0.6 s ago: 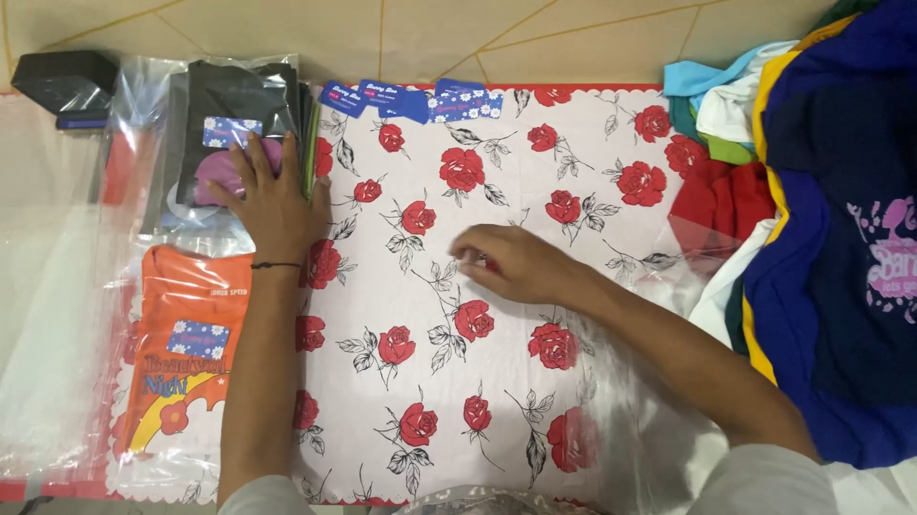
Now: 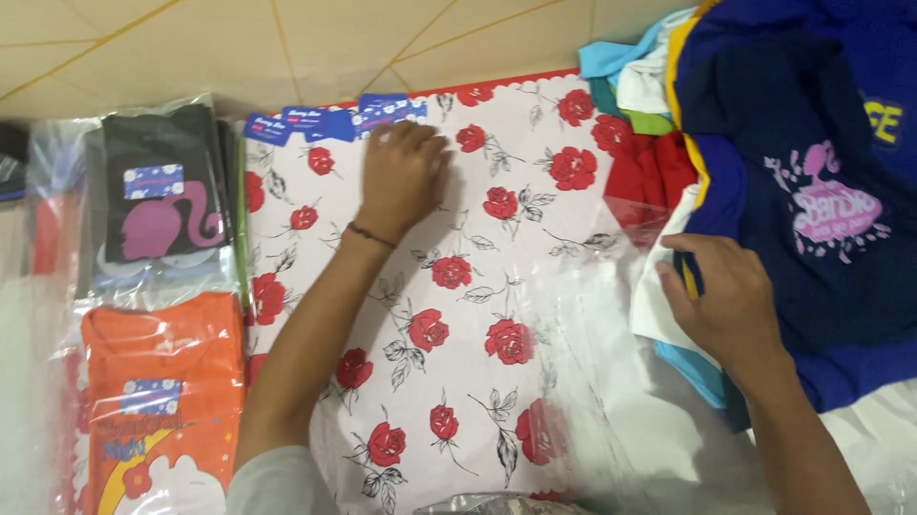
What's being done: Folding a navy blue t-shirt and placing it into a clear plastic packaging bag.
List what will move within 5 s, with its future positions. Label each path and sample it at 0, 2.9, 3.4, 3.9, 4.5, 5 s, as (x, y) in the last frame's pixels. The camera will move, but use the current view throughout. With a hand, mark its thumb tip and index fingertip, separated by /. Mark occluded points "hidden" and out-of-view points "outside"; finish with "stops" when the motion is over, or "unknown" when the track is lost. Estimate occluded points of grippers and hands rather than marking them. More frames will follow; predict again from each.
navy blue t-shirt: (817, 207) (413, 154) (356, 172) (378, 223) (402, 248) (397, 240)
left hand: (444, 151)/(446, 149) (133, 21)/(73, 43) (116, 149)/(85, 141) outside (254, 142)/(245, 133) (321, 171)/(297, 137)
right hand: (664, 267)/(667, 245) (654, 41)/(655, 44) (591, 65)/(589, 63) (684, 61)/(677, 62) (498, 124)/(498, 123) (449, 188)/(449, 157)

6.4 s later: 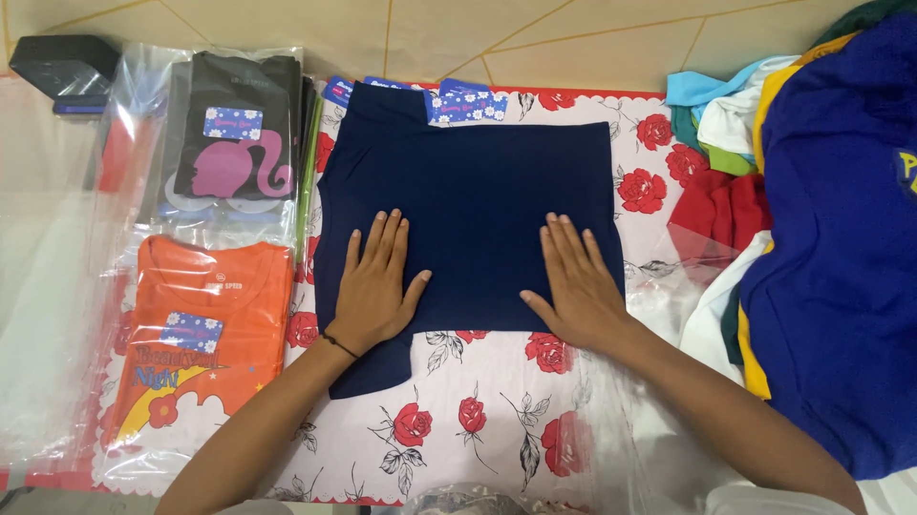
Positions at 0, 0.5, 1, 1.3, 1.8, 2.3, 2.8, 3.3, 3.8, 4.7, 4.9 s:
left hand: (430, 272)/(408, 221) (418, 278)/(388, 226) (446, 263)/(430, 210) (423, 257)/(402, 204) (420, 251)/(403, 201) (441, 186)/(430, 141) (398, 179)/(367, 139) (398, 178)/(368, 141) (400, 178)/(389, 145) (606, 203)/(616, 211) (600, 202)/(619, 203)
right hand: (521, 294)/(540, 231) (550, 300)/(574, 241) (513, 267)/(522, 209) (538, 266)/(556, 207) (556, 248)/(573, 193) (471, 202)/(479, 151) (562, 181)/(593, 135) (526, 225)/(538, 167) (600, 279)/(611, 260) (624, 269)/(633, 267) (619, 268)/(633, 261)

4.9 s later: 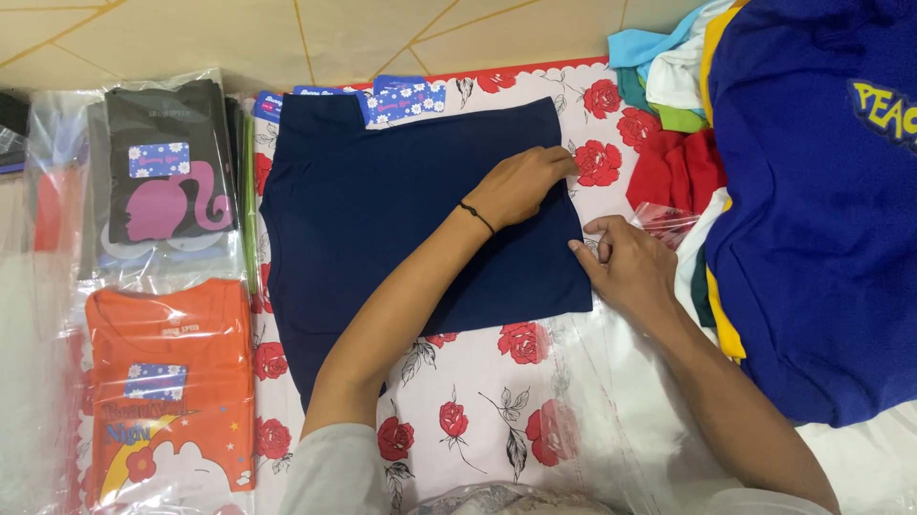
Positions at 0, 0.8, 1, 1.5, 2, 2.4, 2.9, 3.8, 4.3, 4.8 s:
left hand: (551, 180)/(570, 178) (563, 170)/(570, 176) (571, 182)/(572, 178) (582, 204)/(579, 193) (581, 214)/(582, 173) (585, 168)/(578, 124) (582, 148)/(569, 103) (601, 195)/(594, 118) (581, 197)/(573, 127) (595, 180)/(566, 102)
right hand: (578, 246)/(592, 236) (583, 246)/(593, 243) (587, 243)/(596, 242) (590, 242)/(596, 239) (583, 243)/(597, 236) (577, 244)/(578, 236) (582, 256)/(576, 218) (585, 267)/(579, 248) stops

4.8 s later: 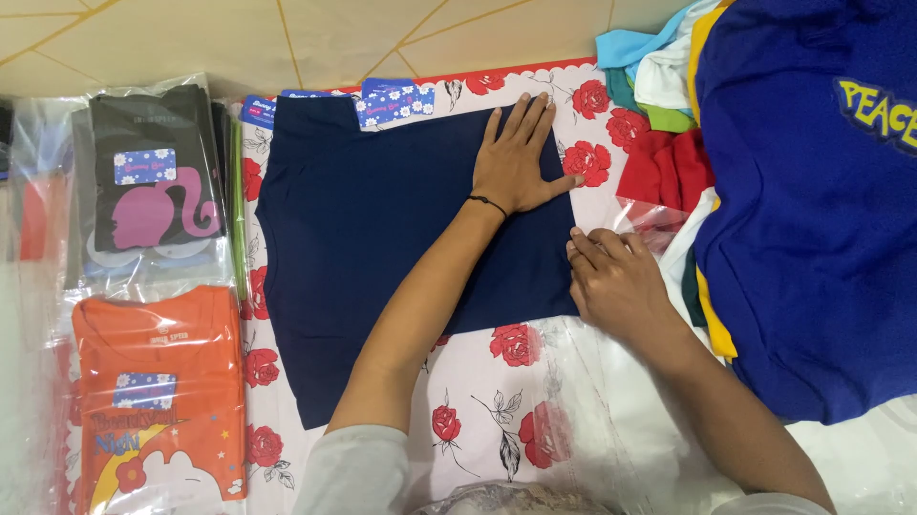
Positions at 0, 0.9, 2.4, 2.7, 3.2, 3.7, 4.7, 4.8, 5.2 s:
left hand: (582, 180)/(552, 103) (470, 218)/(456, 164) (351, 299)/(320, 252) (352, 300)/(320, 252) (351, 300)/(319, 253) (351, 301)/(321, 253) (363, 310)/(318, 253) stops
right hand: (574, 266)/(568, 246) (546, 285)/(551, 232) (498, 292)/(505, 224) (472, 282)/(481, 209) (407, 313)/(395, 245) (501, 266)/(511, 202) (382, 209)/(383, 151) (409, 192)/(415, 135) (495, 149)/(524, 98)

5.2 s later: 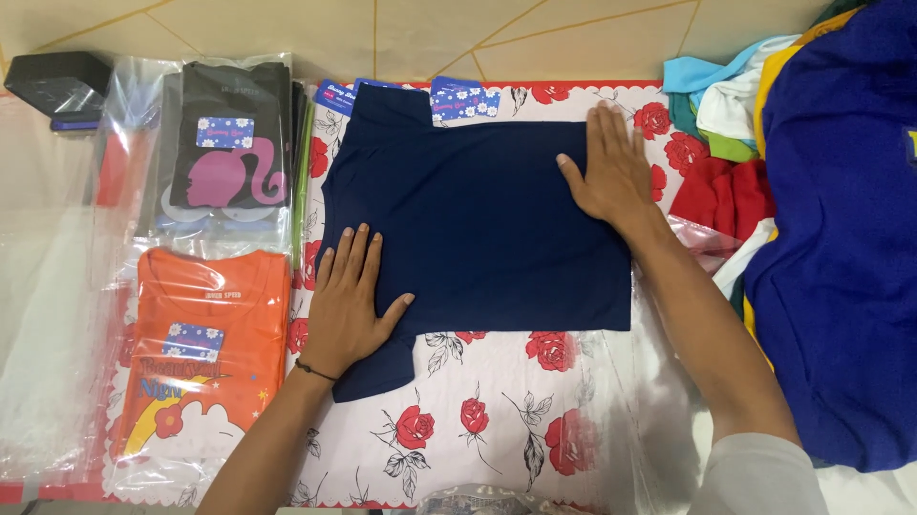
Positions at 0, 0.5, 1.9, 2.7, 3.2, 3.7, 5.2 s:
left hand: (413, 295)/(379, 236) (412, 294)/(380, 236) (364, 378)/(375, 356) (330, 336)/(325, 328) (337, 246)/(333, 238) (372, 216)/(345, 190) (405, 285)/(400, 239)
right hand: (558, 158)/(593, 113) (488, 291)/(492, 224) (622, 325)/(616, 318) (631, 339)/(625, 322) (633, 289)/(629, 278) (621, 277)/(621, 267) (572, 326)/(563, 269)

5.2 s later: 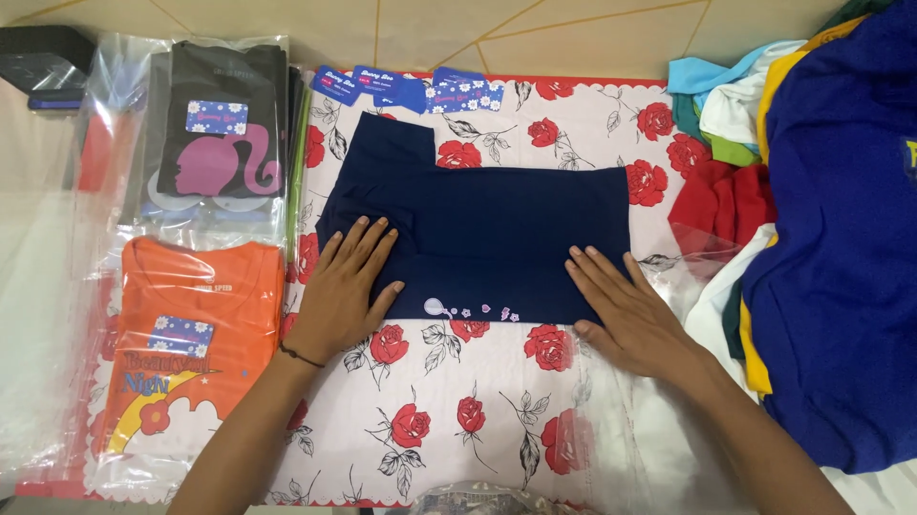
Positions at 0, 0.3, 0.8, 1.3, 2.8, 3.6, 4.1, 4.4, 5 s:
left hand: (402, 280)/(398, 233) (398, 231)/(403, 220) (407, 221)/(410, 216) (403, 261)/(398, 223) (391, 282)/(373, 228) (387, 275)/(366, 226) (379, 274)/(357, 226) stops
right hand: (570, 326)/(562, 268) (570, 321)/(564, 265) (568, 323)/(564, 265) (566, 324)/(564, 266) (396, 242)/(391, 211) (564, 299)/(577, 236) (406, 324)/(387, 262) (418, 299)/(398, 243) (527, 234)/(530, 179)

